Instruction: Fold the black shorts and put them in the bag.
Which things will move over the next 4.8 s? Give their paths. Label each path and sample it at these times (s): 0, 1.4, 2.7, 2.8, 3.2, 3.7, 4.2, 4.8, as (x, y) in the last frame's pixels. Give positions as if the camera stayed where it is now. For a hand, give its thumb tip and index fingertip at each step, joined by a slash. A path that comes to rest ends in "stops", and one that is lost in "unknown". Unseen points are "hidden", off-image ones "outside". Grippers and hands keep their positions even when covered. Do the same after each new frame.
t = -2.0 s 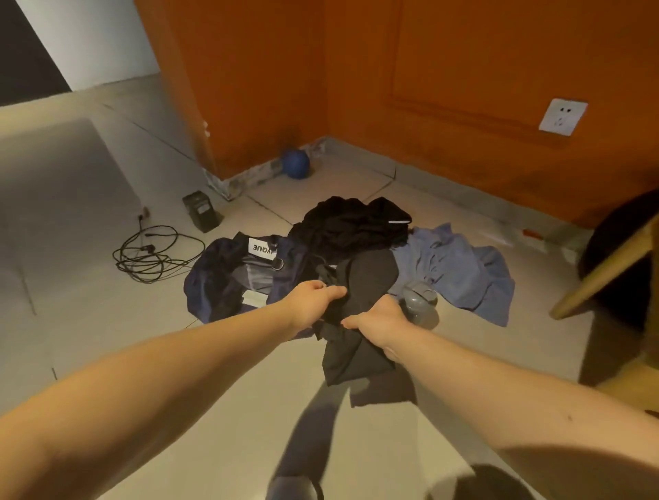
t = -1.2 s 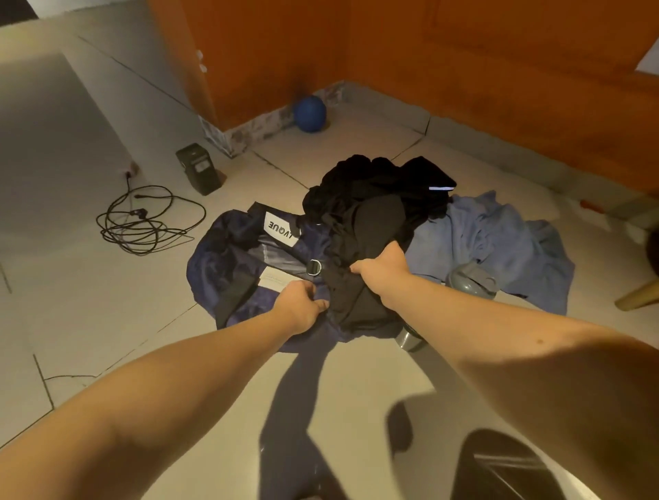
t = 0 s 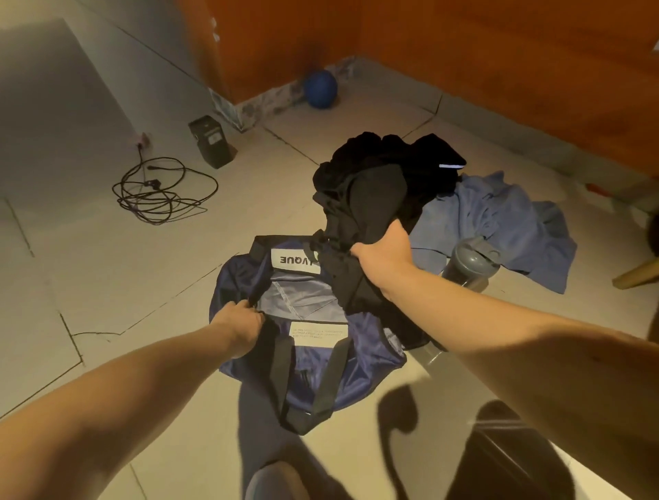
dark gray folded garment: (362, 239) (275, 284) (271, 309) (273, 308) (276, 295) (276, 304) (271, 305) (277, 324)
navy blue duffel bag: (304, 328) (295, 350) (305, 344) (305, 343) (304, 348) (307, 352) stops
left hand: (249, 325)/(255, 318) (245, 374)/(249, 362) (225, 273)/(223, 279) (223, 273)/(221, 278) (245, 291)/(239, 275) (257, 371)/(247, 357) (255, 373)/(253, 362) (260, 385)/(231, 382)
right hand: (355, 247)/(372, 225) (284, 280)/(302, 268) (303, 324)/(301, 307) (295, 329)/(296, 314) (297, 308)/(296, 294) (291, 321)/(296, 307) (285, 325)/(295, 306) (322, 340)/(330, 321)

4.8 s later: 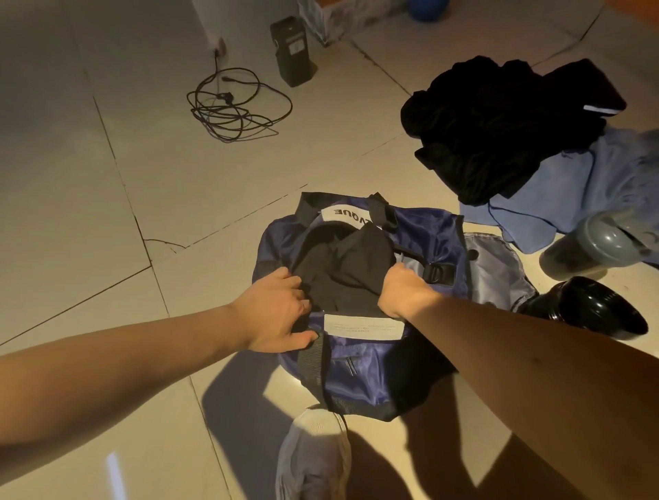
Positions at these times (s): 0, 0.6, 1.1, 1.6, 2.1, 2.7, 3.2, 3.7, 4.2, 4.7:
dark gray folded garment: (345, 268) (335, 273) (341, 281) (349, 278) (414, 306) (414, 306) hidden hidden hidden hidden
navy blue duffel bag: (362, 306) (362, 307) (362, 310) (357, 302) (395, 260) stops
black shorts with reflective stripes: (577, 99) (577, 99) (577, 99) (577, 99) (577, 99) (577, 99) (572, 100) (551, 113) (562, 108) outside
left hand: (318, 329)/(287, 317) (319, 328)/(299, 307) (341, 206)/(340, 197) (326, 259)/(334, 236) (454, 227)/(443, 219) (588, 116)/(585, 119) (527, 114)/(517, 93) (495, 137)/(491, 119) (526, 124)/(529, 119) outside
right hand: (388, 295)/(399, 277) (356, 297)/(346, 259) (352, 305)/(345, 259) (360, 286)/(362, 275) (544, 237)/(530, 233) outside (594, 127)/(590, 120) (542, 134)/(557, 146) (572, 117)/(570, 122) outside

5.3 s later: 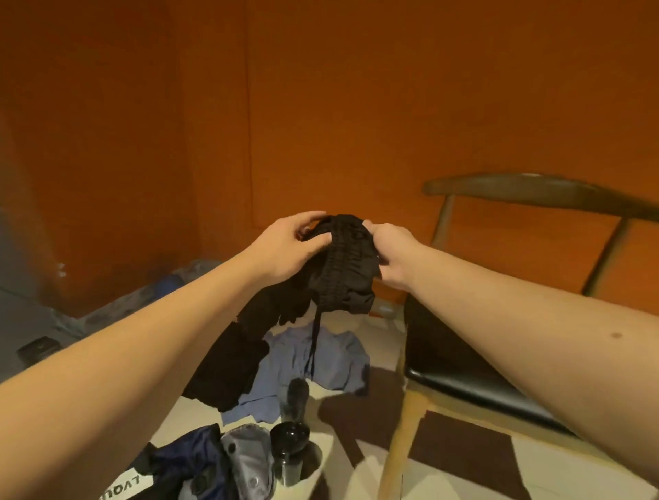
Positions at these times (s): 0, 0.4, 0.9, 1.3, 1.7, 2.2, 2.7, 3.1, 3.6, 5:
black shorts with reflective stripes: (329, 270) (464, 402) (521, 479) (528, 465) outside outside outside outside outside outside
left hand: (331, 233)/(328, 211) (503, 336)/(485, 339) (521, 391)/(525, 410) (509, 383)/(541, 393) (490, 408)/(504, 417) (544, 426)/(516, 401) (498, 409)/(476, 395) (580, 469)/(553, 450) (487, 388)/(508, 404) (521, 391)/(489, 417)
right hand: (361, 226)/(355, 231) (516, 329)/(493, 341) (575, 439)/(566, 458) (582, 494)/(561, 424) (599, 456)/(584, 466) (596, 430)/(572, 446) (582, 442)/(545, 438) (595, 421)/(555, 427) (575, 489)/(550, 445) (608, 416)/(563, 410)

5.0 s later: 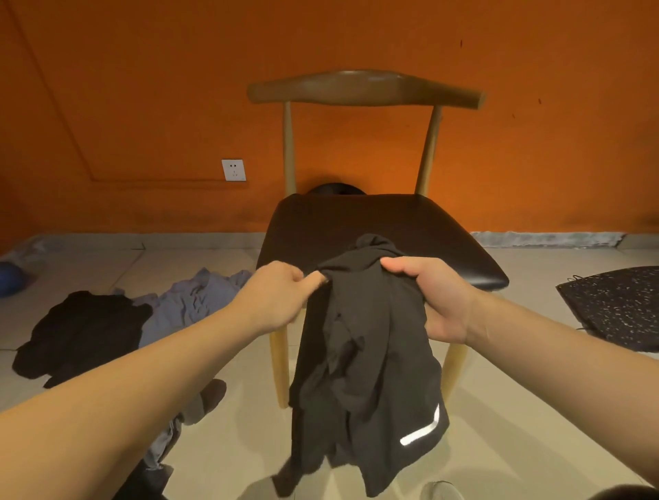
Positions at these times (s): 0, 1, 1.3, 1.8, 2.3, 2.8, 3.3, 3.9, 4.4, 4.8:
black shorts with reflective stripes: (369, 361) (341, 346) (331, 345) (361, 376) (334, 387) (328, 368) (362, 361) (353, 359) (357, 379) (345, 364)
left hand: (325, 270)/(301, 300) (284, 266)/(296, 274) (237, 272)/(237, 290) (372, 302)/(357, 275) (354, 275)/(351, 279) (313, 253)/(314, 260) (273, 294)/(269, 304) (267, 271)/(267, 268) (266, 280)/(298, 280) (263, 274)/(271, 286)
right hand: (382, 268)/(358, 275) (398, 273)/(381, 270) (429, 259)/(407, 254) (358, 280)/(344, 259) (382, 353)/(382, 339) (406, 350)/(405, 356) (435, 262)/(445, 284) (422, 246)/(430, 275) (421, 302)/(424, 292) (420, 307)/(436, 305)

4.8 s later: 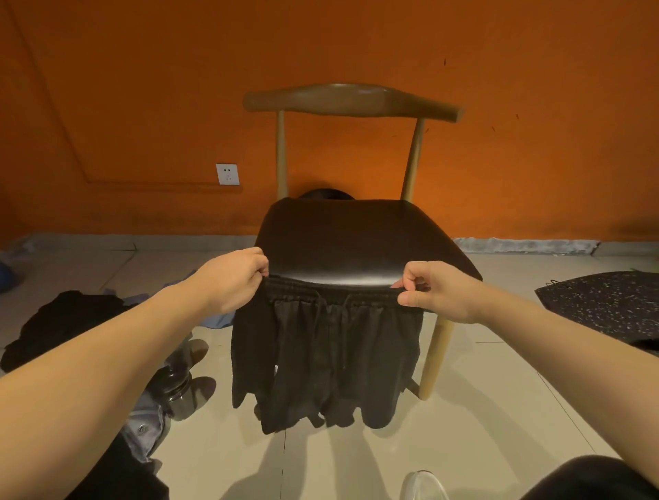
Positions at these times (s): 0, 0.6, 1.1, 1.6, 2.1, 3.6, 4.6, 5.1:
black shorts with reflective stripes: (329, 350) (339, 382) (373, 348) (373, 250) (364, 256) (377, 233) (380, 239) (380, 241)
left hand: (255, 269)/(263, 279) (298, 299)/(261, 298) (318, 243)/(287, 245) (284, 159)/(300, 133) (300, 176)/(291, 170) (293, 252)/(300, 246) (290, 256)/(289, 256) (269, 262)/(262, 270)
right hand: (398, 299)/(412, 297) (412, 313)/(406, 301) (445, 249)/(463, 266) (467, 153)/(470, 113) (426, 172)/(428, 172) (365, 253)/(359, 249) (361, 259)/(357, 249) (375, 295)/(374, 285)

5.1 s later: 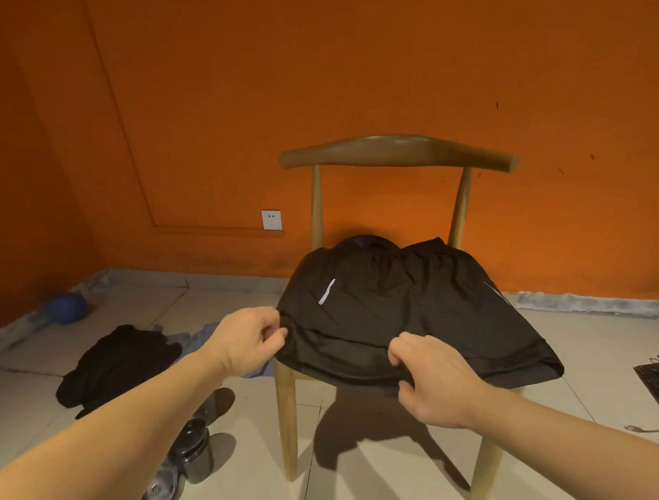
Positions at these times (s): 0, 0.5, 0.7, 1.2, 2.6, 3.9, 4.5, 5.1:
black shorts with reflective stripes: (410, 314) (405, 312) (402, 312) (404, 312) (416, 317) (408, 319) (407, 311) (384, 306)
left hand: (284, 329)/(275, 339) (291, 304)/(298, 303) (272, 297)/(276, 294) (329, 293)/(333, 290) (461, 359)/(462, 360) (543, 375)/(513, 331) (542, 329)/(513, 303) (489, 294)/(494, 287)
right hand: (401, 384)/(401, 370) (384, 343)/(385, 343) (381, 337)/(386, 342) (431, 327)/(414, 320) (542, 340)/(533, 326) (520, 335)/(535, 340) (505, 303)/(496, 305) (479, 259)/(477, 272)

